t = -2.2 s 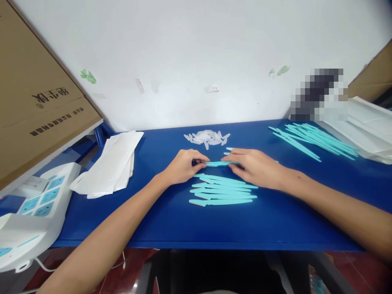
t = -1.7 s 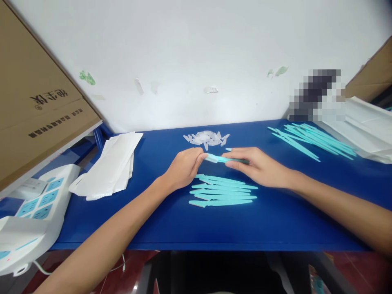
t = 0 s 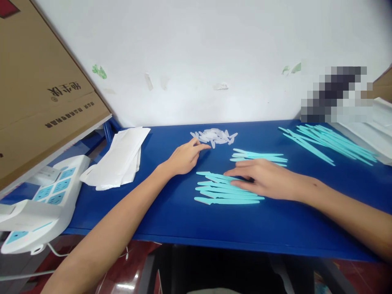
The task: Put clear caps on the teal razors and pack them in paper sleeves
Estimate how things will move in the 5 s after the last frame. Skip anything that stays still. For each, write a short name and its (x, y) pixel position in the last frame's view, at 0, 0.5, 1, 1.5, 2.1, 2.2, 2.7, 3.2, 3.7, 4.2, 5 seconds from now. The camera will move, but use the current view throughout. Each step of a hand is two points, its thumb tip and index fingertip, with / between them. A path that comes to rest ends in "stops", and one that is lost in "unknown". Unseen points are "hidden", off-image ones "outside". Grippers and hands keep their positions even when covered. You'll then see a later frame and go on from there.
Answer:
teal razor: (219, 176) (222, 173) (230, 173) (236, 173) (234, 153) (234, 150) (235, 149) (233, 147) stops
clear razor cap: hidden hidden hidden (200, 146) (201, 152) (200, 152) (201, 155) (203, 157) (203, 155) (208, 159) (214, 161)
left hand: (199, 152)/(210, 148) (198, 152)/(210, 147) (194, 150)/(204, 147) (195, 150)/(203, 148) (200, 153)/(201, 151) (199, 153)/(200, 153) (201, 155)/(202, 156) (205, 158)/(206, 154) (201, 154)/(207, 154) (199, 154)/(203, 156) (205, 159)/(216, 157)
right hand: (232, 182)/(224, 179) (233, 179)/(229, 177) (241, 177)/(246, 181) (241, 179)/(250, 181) (243, 156)/(237, 155) (244, 153)/(237, 153) (245, 153)/(235, 149) (242, 154)/(233, 153) (241, 155)/(234, 157) (242, 154)/(238, 159) (241, 155)/(235, 157)

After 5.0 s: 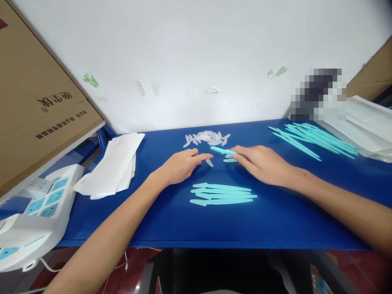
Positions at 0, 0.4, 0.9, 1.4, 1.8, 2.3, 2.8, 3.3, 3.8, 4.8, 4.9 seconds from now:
teal razor: (225, 151) (225, 151) (226, 151) (227, 150) (228, 150) (226, 161) (221, 168) (221, 169) (221, 165) (246, 152) (241, 147)
clear razor cap: (209, 163) (208, 163) (210, 167) (197, 166) (197, 165) (202, 167) (205, 170) (208, 170) (213, 163) (236, 142) (237, 141)
left hand: (200, 161)/(210, 159) (202, 164)/(210, 169) (208, 167)/(212, 167) (194, 154)/(199, 148) (198, 167)/(197, 159) (201, 169)/(204, 166) (205, 172)/(205, 170) (208, 173)/(208, 171) (212, 162)/(209, 168) (186, 149)/(181, 156) (186, 149)/(181, 156)
right hand: (233, 156)/(228, 158) (233, 155)/(231, 160) (234, 154)/(231, 160) (236, 153)/(233, 158) (235, 154)/(233, 158) (232, 163)/(227, 164) (234, 169)/(225, 168) (230, 171)/(224, 170) (229, 167)/(228, 174) (242, 154)/(243, 157) (233, 169)/(235, 172)

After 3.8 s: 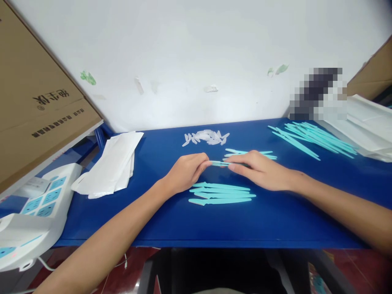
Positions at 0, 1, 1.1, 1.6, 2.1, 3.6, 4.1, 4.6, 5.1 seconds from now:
teal razor: (220, 164) (246, 152) (240, 146) stops
teal razor: (220, 188) (220, 188) (220, 188) (214, 186) (216, 182) (229, 161) (224, 162) (221, 167) (220, 163)
clear razor cap: (212, 163) (235, 142) stops
clear razor cap: hidden (186, 143) (186, 143) (186, 143) (186, 144) (204, 162) (205, 163) (208, 167) (210, 163)
left hand: (211, 162)/(208, 168) (186, 148)/(180, 155) (185, 148)/(181, 155) (182, 145)/(177, 156) (186, 149)/(189, 145) (200, 163)/(204, 163) (202, 164)/(206, 159) (207, 167)/(211, 164) (208, 161)/(202, 167)
right hand: (228, 167)/(227, 173) (242, 154)/(243, 157) (232, 169)/(234, 172) (223, 189)/(223, 189) (231, 182)/(233, 185) (237, 162)/(230, 158) (236, 163)/(227, 160) (230, 169)/(224, 168) (229, 163)/(225, 170)

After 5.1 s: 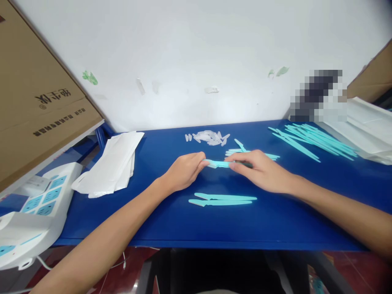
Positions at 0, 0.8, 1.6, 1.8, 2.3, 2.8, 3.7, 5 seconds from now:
teal razor: (220, 164) (243, 147) hidden hidden hidden hidden hidden hidden
teal razor: (222, 199) (222, 199) (218, 198) (217, 198) (220, 181) (221, 165) (218, 164) hidden
clear razor cap: (211, 163) (233, 142) hidden hidden hidden hidden hidden hidden
clear razor cap: (189, 137) (189, 137) (191, 147) (197, 153) (197, 153) (202, 161) (205, 165) hidden
left hand: (208, 162)/(202, 168) (182, 144)/(183, 150) (190, 152)/(193, 152) (191, 155)/(196, 157) (191, 155)/(196, 156) (199, 161)/(202, 163) (202, 165)/(204, 165) (153, 137)/(142, 131)
right hand: (229, 164)/(225, 171) (246, 148)/(251, 149) (225, 205)/(221, 199) (227, 200)/(220, 202) (229, 180)/(222, 182) (238, 167)/(222, 165) (238, 167)/(222, 167) (251, 145)/(253, 147)

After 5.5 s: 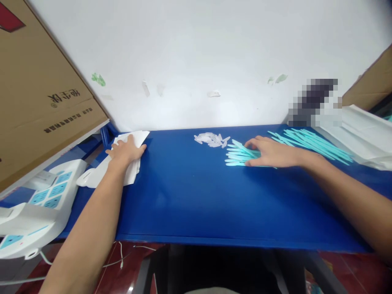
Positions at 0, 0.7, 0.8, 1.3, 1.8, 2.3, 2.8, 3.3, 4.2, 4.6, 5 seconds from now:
bunch of capped teal razors: (244, 154) (239, 146) (261, 131) (251, 137) (258, 144) (253, 145) (259, 138) (257, 137) (241, 148) (243, 147) (229, 159)
white paper sleeve: (116, 159) (176, 146) (179, 149) (181, 164) (179, 164) (179, 164) (179, 164) (179, 164) (187, 166) (175, 153) (170, 137)
left hand: (148, 145)/(130, 137) (190, 150)/(190, 127) (193, 154)/(194, 130) (221, 164)/(213, 136) (296, 114)/(270, 138) (270, 141)/(281, 129) (277, 136)/(290, 140) (275, 130)/(297, 132) (202, 171)/(194, 146) (183, 131)/(180, 119) (153, 116)/(168, 115)
right hand: (244, 164)/(244, 149) (241, 157)/(240, 153) (244, 140)/(242, 138) (237, 146)/(240, 138) (227, 152)/(239, 161) (232, 163)/(237, 160) (232, 159)/(242, 162) unknown

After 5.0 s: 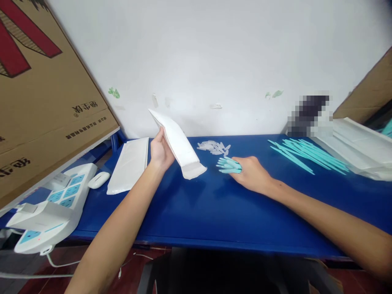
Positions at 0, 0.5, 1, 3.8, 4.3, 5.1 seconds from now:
bunch of capped teal razors: (231, 166) (221, 169) (221, 135) hidden hidden hidden
white paper sleeve: (178, 145) (185, 151) (180, 167) hidden (368, 135) (363, 132)
left hand: (163, 125)/(175, 124) (166, 138)/(177, 134) (175, 172)/(178, 157) (203, 170)/(204, 179) (190, 142)/(190, 146) (193, 154)/(192, 159)
right hand: (229, 169)/(236, 173) (228, 169)/(229, 171) (210, 128)/(221, 125) unknown

